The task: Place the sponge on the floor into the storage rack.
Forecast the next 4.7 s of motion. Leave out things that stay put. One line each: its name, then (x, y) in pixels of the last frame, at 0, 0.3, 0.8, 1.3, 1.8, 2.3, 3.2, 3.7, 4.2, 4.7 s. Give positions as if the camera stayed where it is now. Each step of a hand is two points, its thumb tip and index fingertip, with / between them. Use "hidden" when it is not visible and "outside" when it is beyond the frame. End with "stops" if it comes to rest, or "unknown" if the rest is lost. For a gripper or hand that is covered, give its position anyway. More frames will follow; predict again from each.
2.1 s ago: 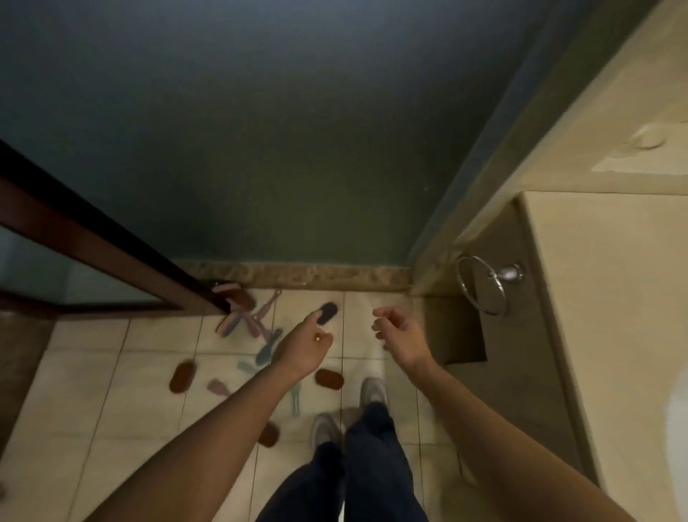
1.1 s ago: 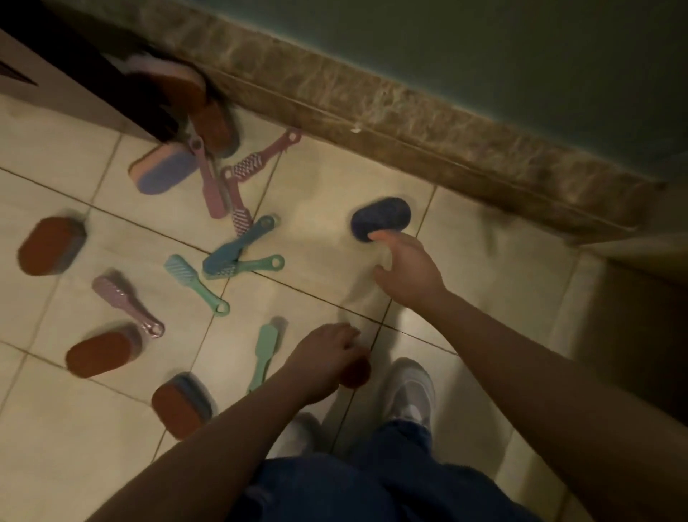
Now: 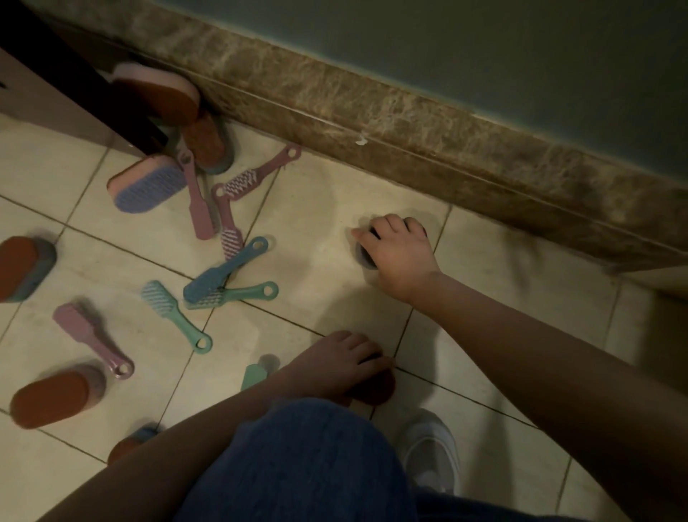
brown and dark blue oval sponge: (385, 243) (364, 231) (359, 214) hidden hidden hidden hidden hidden hidden hidden
brown and grey-blue oval sponge: (371, 383) (370, 365) (370, 342) hidden hidden hidden hidden hidden hidden hidden
left hand: (348, 396)/(386, 355) (347, 391)/(383, 342) (356, 382)/(379, 301) unknown
right hand: (374, 261)/(356, 225) (354, 253)/(347, 207) (380, 256)/(396, 233) unknown

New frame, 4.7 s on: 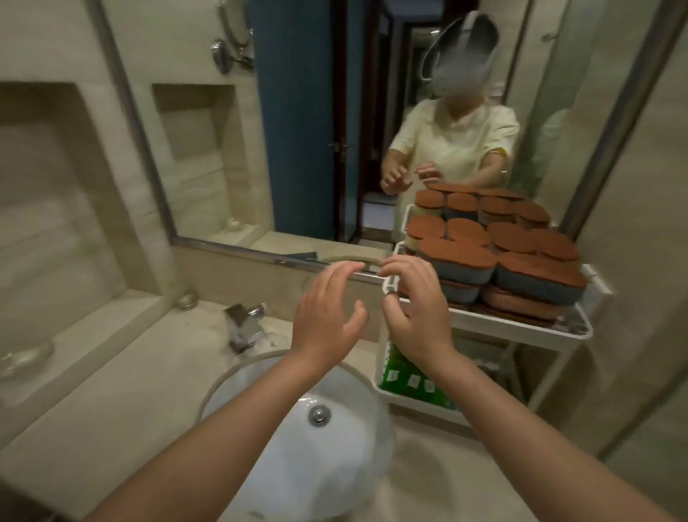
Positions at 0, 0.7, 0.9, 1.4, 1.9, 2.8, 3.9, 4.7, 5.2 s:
left hand: (359, 303)/(360, 266) outside outside unknown
right hand: (392, 293)/(379, 275) outside outside unknown

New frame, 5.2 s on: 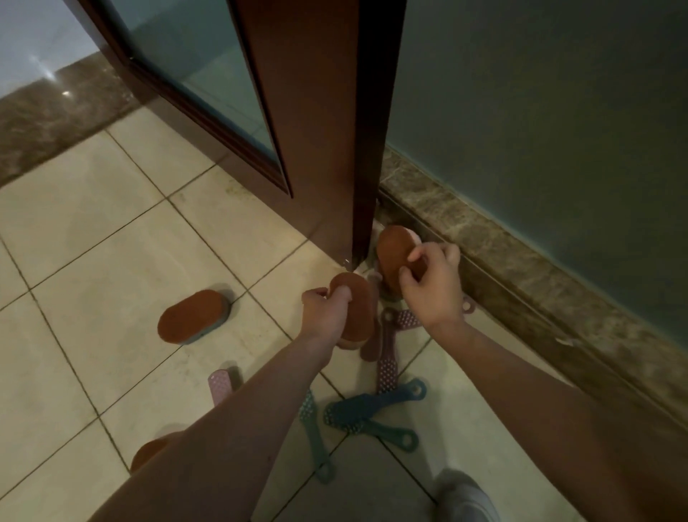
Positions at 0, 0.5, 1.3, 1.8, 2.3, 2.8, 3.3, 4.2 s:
brown and pink oval sponge: (401, 257) (570, 319) hidden hidden hidden hidden hidden hidden
left hand: (344, 290)/(327, 293) (437, 340)/(393, 326) unknown
right hand: (405, 271)/(410, 259) (589, 350)/(619, 316) unknown

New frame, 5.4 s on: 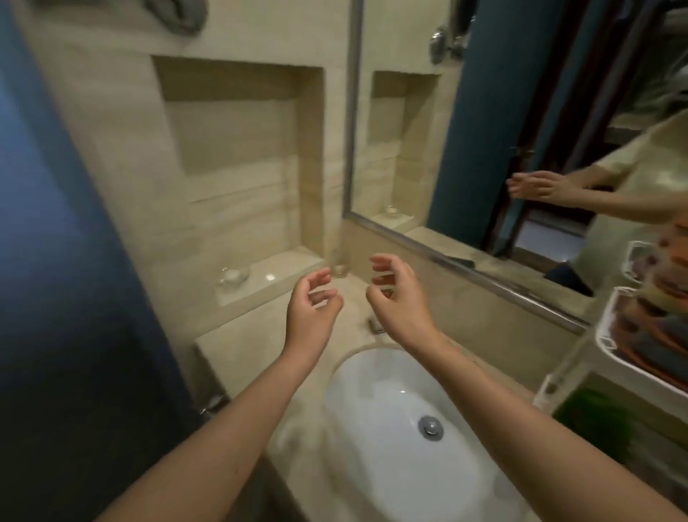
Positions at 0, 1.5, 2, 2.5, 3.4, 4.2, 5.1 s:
left hand: (339, 296)/(332, 270) outside outside outside outside outside outside
right hand: (371, 288)/(369, 259) outside outside outside outside outside outside

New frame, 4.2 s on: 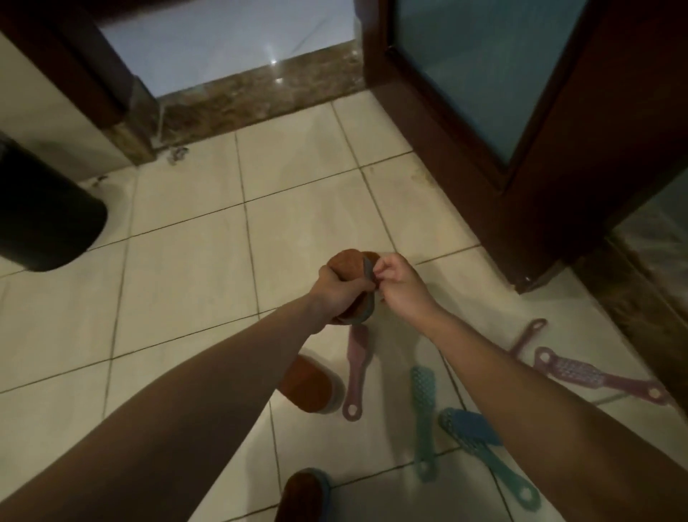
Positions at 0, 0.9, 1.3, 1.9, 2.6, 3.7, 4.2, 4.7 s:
worn brown and grey oval sponge: (350, 283) (321, 287) (331, 259) hidden hidden hidden hidden hidden
brown and blue oval sponge: (374, 266) (360, 271) (399, 251) hidden hidden hidden hidden hidden
left hand: (377, 281)/(342, 273) (336, 287)/(301, 280) (350, 269)/(309, 260) unknown
right hand: (383, 284)/(373, 272) (359, 285)/(373, 250) (392, 254)/(413, 224) unknown

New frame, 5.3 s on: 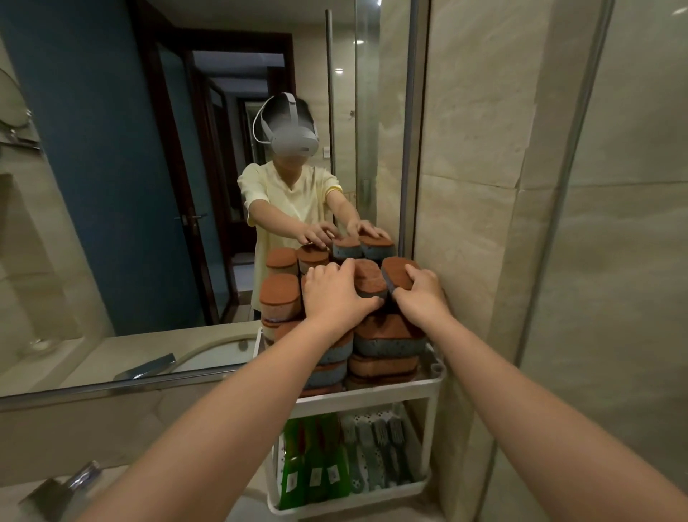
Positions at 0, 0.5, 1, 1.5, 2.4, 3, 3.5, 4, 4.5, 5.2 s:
worn brown and grey oval sponge: (367, 279) (366, 283) (364, 295) hidden hidden hidden hidden hidden hidden hidden
brown and blue oval sponge: (401, 276) (393, 279) (393, 294) hidden hidden hidden hidden hidden hidden hidden
left hand: (385, 296)/(354, 272) (383, 297)/(348, 270) (286, 302)/(265, 273) outside unknown
right hand: (396, 285)/(409, 260) (389, 293)/(398, 265) (309, 287)/(302, 254) outside unknown

